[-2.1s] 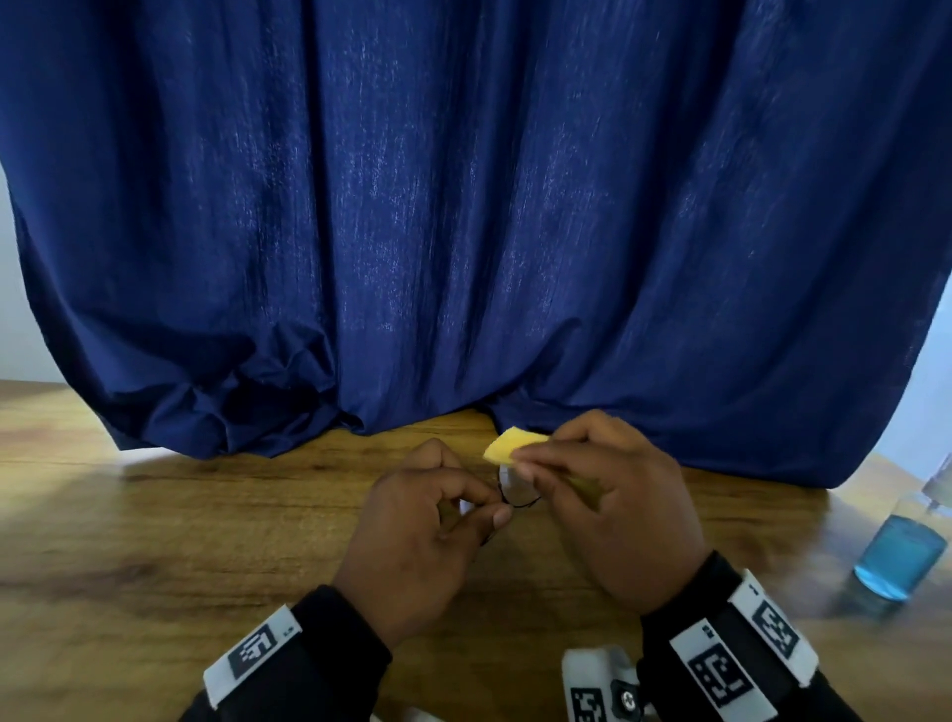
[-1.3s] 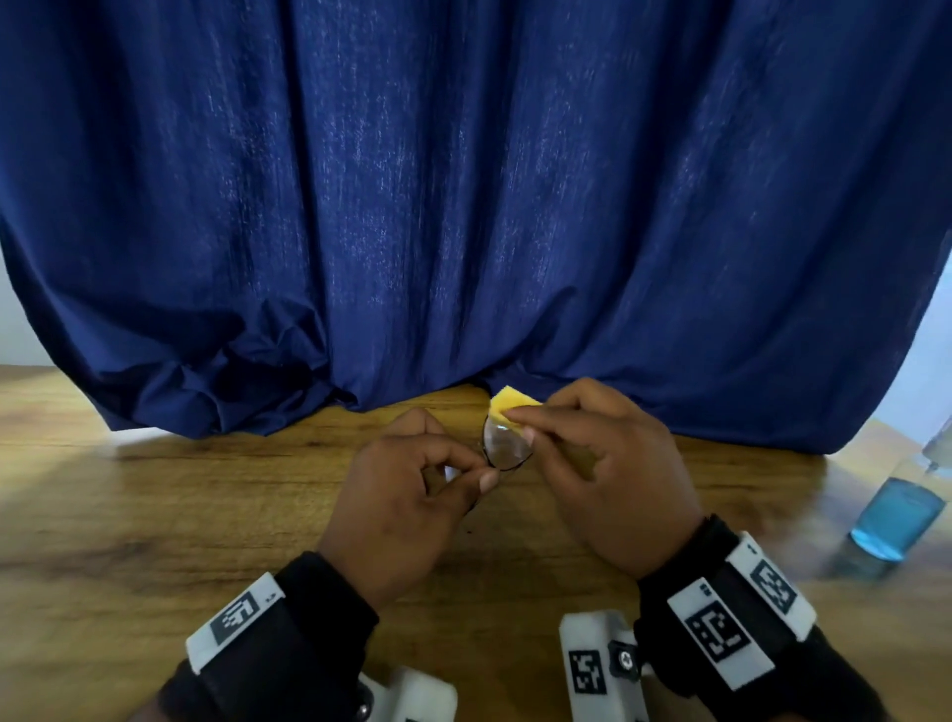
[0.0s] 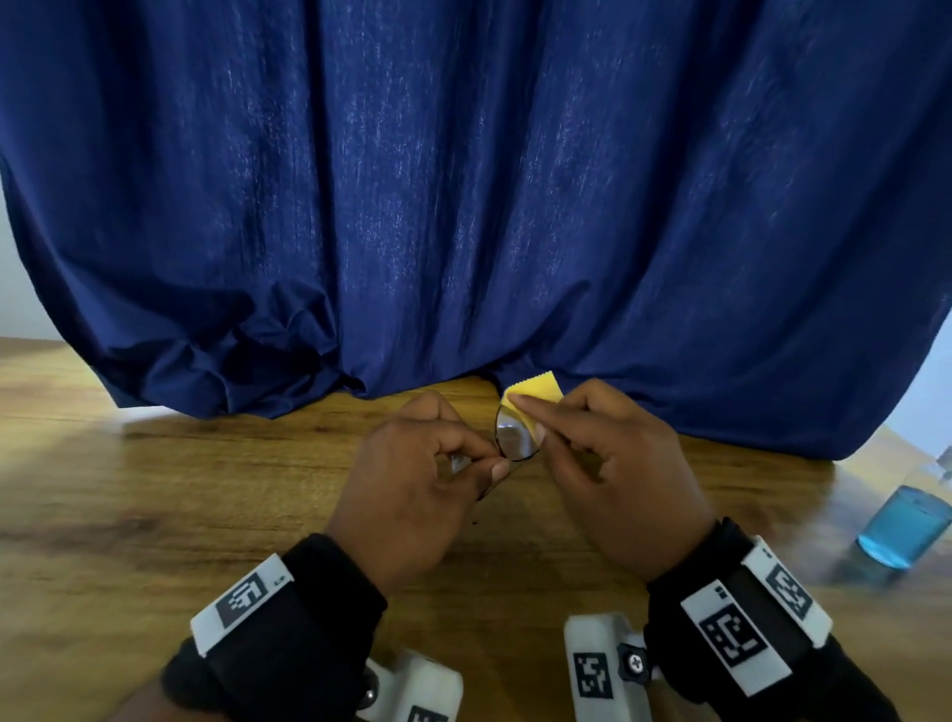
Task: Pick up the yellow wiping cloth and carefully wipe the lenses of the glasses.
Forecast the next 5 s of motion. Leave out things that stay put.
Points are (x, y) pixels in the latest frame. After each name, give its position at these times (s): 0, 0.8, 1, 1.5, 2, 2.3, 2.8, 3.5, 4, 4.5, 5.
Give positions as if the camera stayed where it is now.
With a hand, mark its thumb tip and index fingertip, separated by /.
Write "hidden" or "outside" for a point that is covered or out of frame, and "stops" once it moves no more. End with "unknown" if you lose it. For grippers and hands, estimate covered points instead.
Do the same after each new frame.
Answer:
thin-framed eyeglasses: (503, 453) (506, 458) (495, 445) (505, 455) (491, 448) (503, 455) (510, 461) (505, 451) (510, 463) (517, 478) (509, 468)
yellow wiping cloth: (533, 395) (536, 401) (535, 409) (553, 434) (522, 411) (527, 410) (570, 512) (569, 504) (574, 487) (577, 494) (560, 511)
left hand: (510, 466)/(505, 469) (511, 470)/(506, 471) (497, 461)/(492, 463) (512, 469)/(507, 472) (501, 458)/(495, 461) (510, 463)/(506, 468) (518, 470)/(510, 469) (512, 465)/(505, 468) (517, 475)/(510, 473) (518, 489)/(512, 490) (514, 483)/(508, 486)
right hand: (545, 428)/(512, 391) (540, 428)/(521, 386) (532, 444)/(515, 423) (538, 426)/(526, 403) (528, 445)/(499, 414) (542, 428)/(518, 396) (525, 437)/(520, 423) (545, 432)/(542, 425) (550, 428)/(550, 419) (551, 424)/(551, 421) (516, 456)/(527, 451)

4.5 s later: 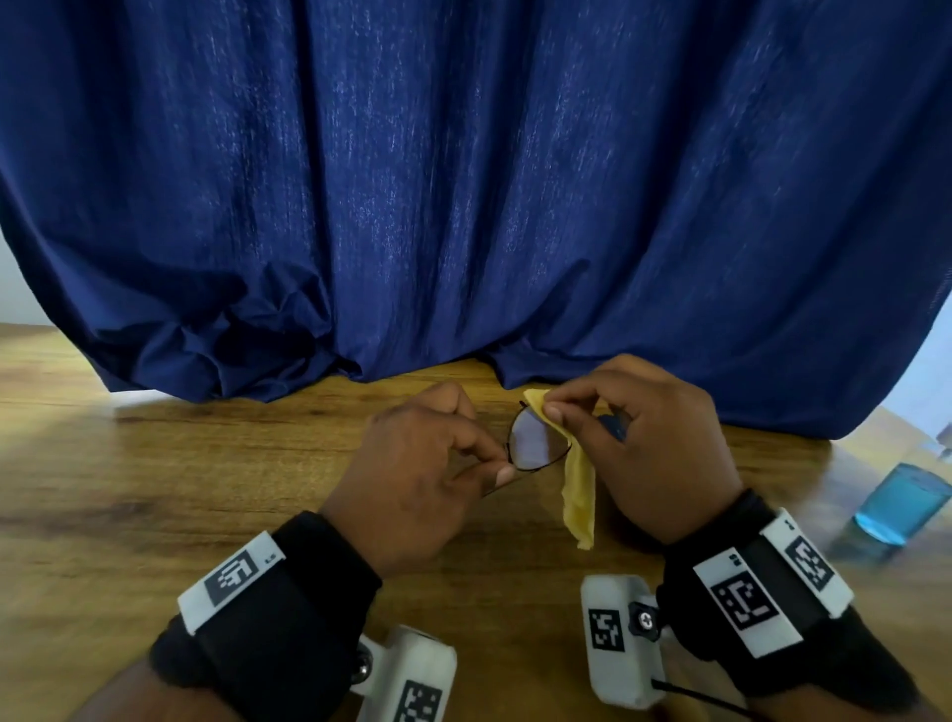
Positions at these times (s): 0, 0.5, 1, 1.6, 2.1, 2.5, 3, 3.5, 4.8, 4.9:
thin-framed eyeglasses: (516, 459) (508, 449) (509, 447) (509, 457) (504, 452) (511, 462) (521, 463) (502, 444) (510, 392) (507, 393)
yellow wiping cloth: (577, 473) (559, 491) (555, 490) (563, 490) (568, 495) (583, 496) (580, 495) (550, 471) (519, 491) (515, 492)
left hand: (517, 469)/(512, 470) (513, 464)/(507, 467) (511, 465)/(510, 465) (510, 467)/(507, 468) (504, 466)/(503, 466) (510, 472)/(509, 470) (521, 477)/(521, 473) (504, 458)/(500, 462) (488, 424)/(522, 394) (486, 427)/(523, 396)
right hand: (551, 404)/(550, 401) (515, 437)/(526, 432) (521, 435)/(541, 431) (540, 422)/(564, 425) (527, 431)/(549, 435) (539, 414)/(562, 420) (556, 389)/(576, 397) (538, 418)/(535, 412) (519, 417)/(533, 418) (528, 410)/(529, 418)

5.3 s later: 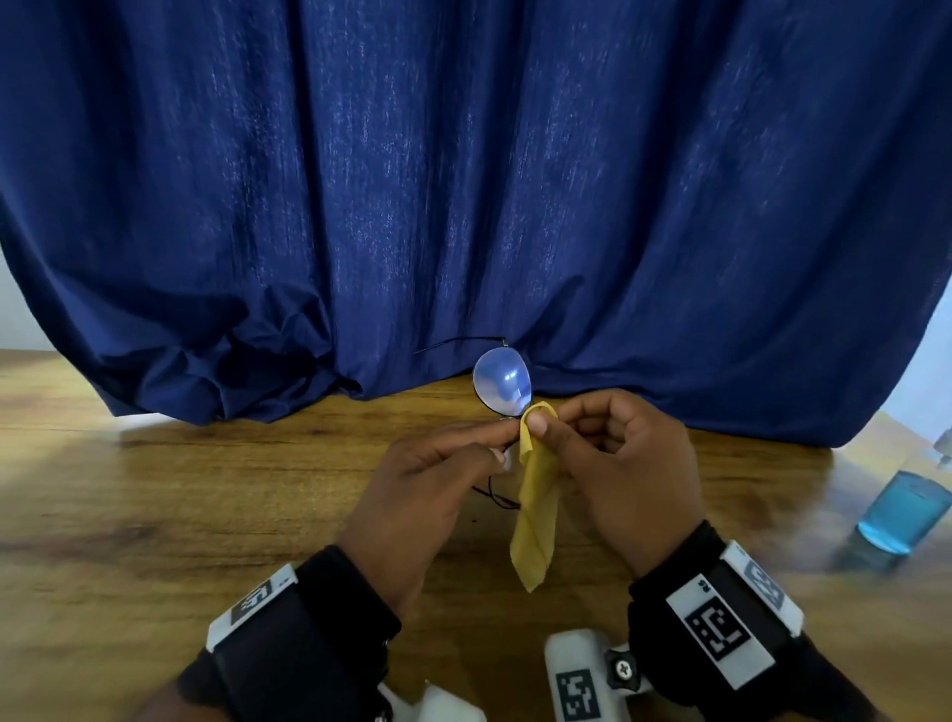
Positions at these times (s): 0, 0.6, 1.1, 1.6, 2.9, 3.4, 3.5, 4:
thin-framed eyeglasses: (504, 415) (500, 423) (498, 436) (502, 445) (498, 425) (478, 416) (478, 410) (505, 398)
yellow wiping cloth: (535, 499) (525, 515) (520, 517) (532, 498) (539, 500) (516, 506) (509, 502) (541, 438)
left hand: (491, 447)/(522, 417) (484, 438)/(510, 422) (496, 448)/(510, 439) (504, 457)/(514, 452) (496, 435)/(520, 448) (470, 425)/(497, 419) (468, 421)/(497, 414) (401, 349)/(396, 331)
right hand: (535, 417)/(556, 419) (523, 425)/(535, 434) (518, 430)/(530, 439) (535, 423)/(543, 429) (515, 439)/(542, 442) (503, 460)/(503, 463) (502, 456)/(502, 459) (543, 431)/(545, 431)

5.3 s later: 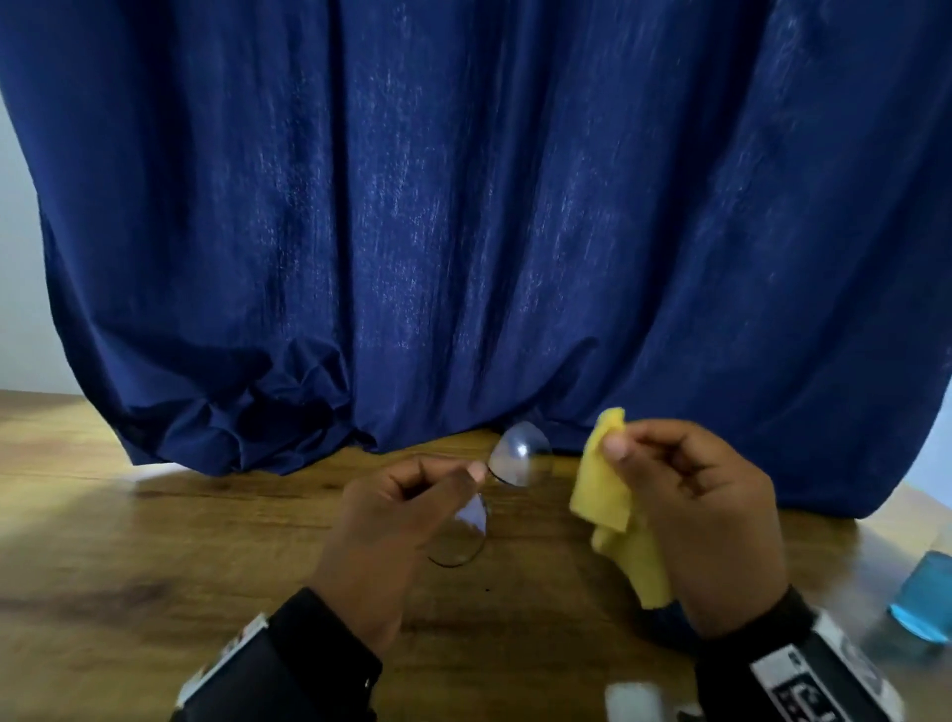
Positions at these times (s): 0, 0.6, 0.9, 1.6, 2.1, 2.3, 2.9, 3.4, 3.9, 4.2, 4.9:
thin-framed eyeglasses: (489, 485) (531, 516) (538, 518) (519, 498) (517, 497) (530, 516) (512, 494) (531, 510) (530, 510) (521, 503) (532, 512)
yellow wiping cloth: (613, 503) (604, 494) (595, 496) (600, 497) (564, 493) (594, 496) (605, 498) (619, 499) (601, 487) (591, 505) (604, 495)
left hand: (476, 470)/(485, 495) (524, 502)/(531, 509) (525, 507)/(533, 509) (505, 486)/(517, 480) (501, 484)/(512, 478) (520, 504)/(529, 504) (496, 486)/(507, 482) (514, 505)/(527, 497) (518, 504)/(528, 499) (511, 497)/(520, 494) (523, 506)/(532, 502)
right hand: (610, 439)/(614, 440) (579, 466)/(586, 458) (576, 468)/(576, 460) (577, 474)/(576, 468) (557, 496)/(551, 483) (577, 473)/(573, 458) (582, 471)/(583, 468) (599, 455)/(604, 457) (584, 467)/(584, 460) (576, 478)/(572, 471) (565, 481)/(563, 476)

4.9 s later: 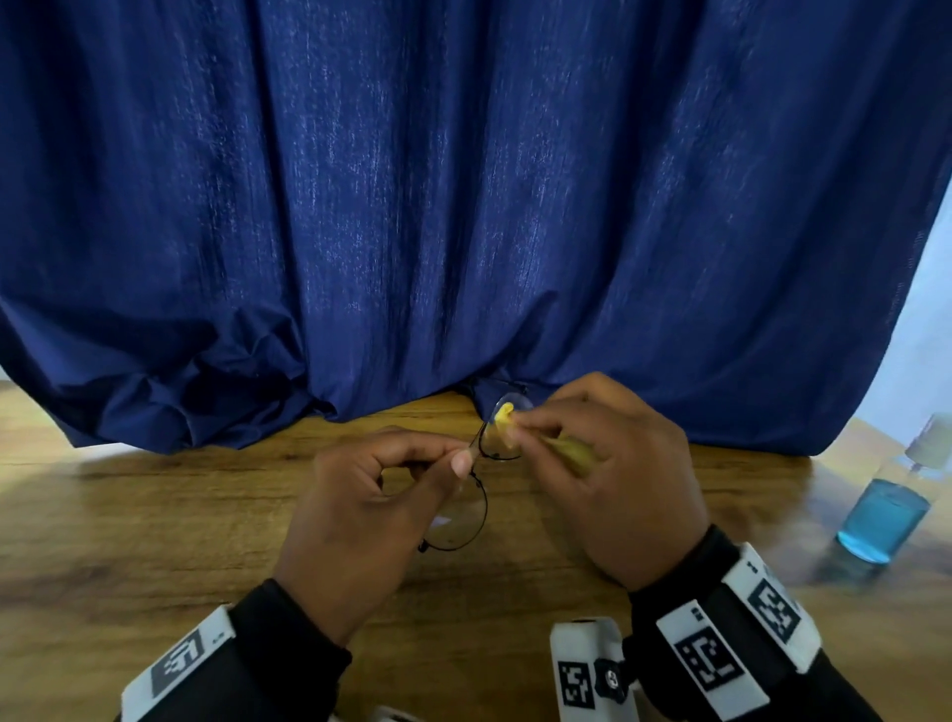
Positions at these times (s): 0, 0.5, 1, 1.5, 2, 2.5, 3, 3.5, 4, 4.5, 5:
yellow wiping cloth: (553, 444) (570, 431) (540, 446) (535, 469) (527, 484) (502, 436) (493, 445) (555, 469) (568, 479) (515, 456) (531, 512)
right hand: (514, 431)/(513, 427) (547, 400)/(555, 402) (511, 432)/(510, 432) (487, 460)/(486, 448) (486, 453)/(486, 443) (499, 450)/(501, 442) (496, 459)/(496, 450) (506, 450)/(507, 444) (528, 427)/(530, 417) (491, 461)/(483, 442) (490, 458)/(479, 440)

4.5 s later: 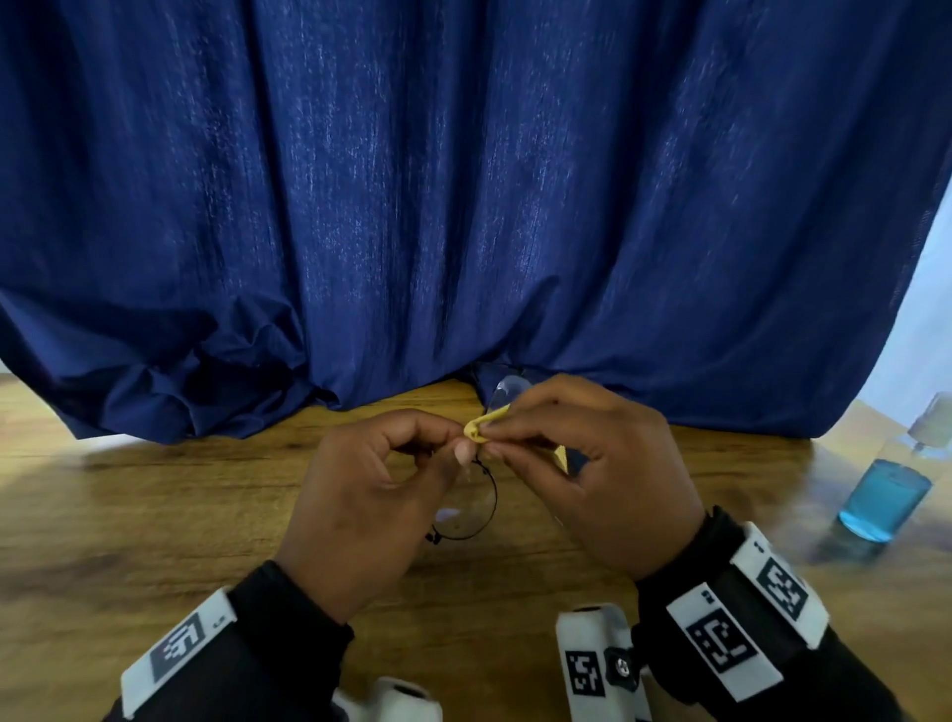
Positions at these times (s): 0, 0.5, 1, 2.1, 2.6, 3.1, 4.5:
thin-framed eyeglasses: (479, 457) (483, 456) (477, 453) (480, 463) (464, 442) (433, 395) (468, 396)
yellow wiping cloth: (521, 439) (538, 494) (525, 501) (509, 407) (521, 508) (496, 576) (530, 439)
left hand: (472, 446)/(481, 451) (473, 445)/(480, 450) (465, 444)/(476, 446) (474, 459)/(481, 464) (442, 427)/(456, 426) (400, 392)/(414, 386) (445, 425)/(425, 434)
right hand: (497, 445)/(488, 426) (496, 441)/(485, 424) (486, 447)/(482, 433) (513, 417)/(506, 401) (476, 458)/(466, 443) (452, 522)/(444, 507) (528, 405)/(526, 411)

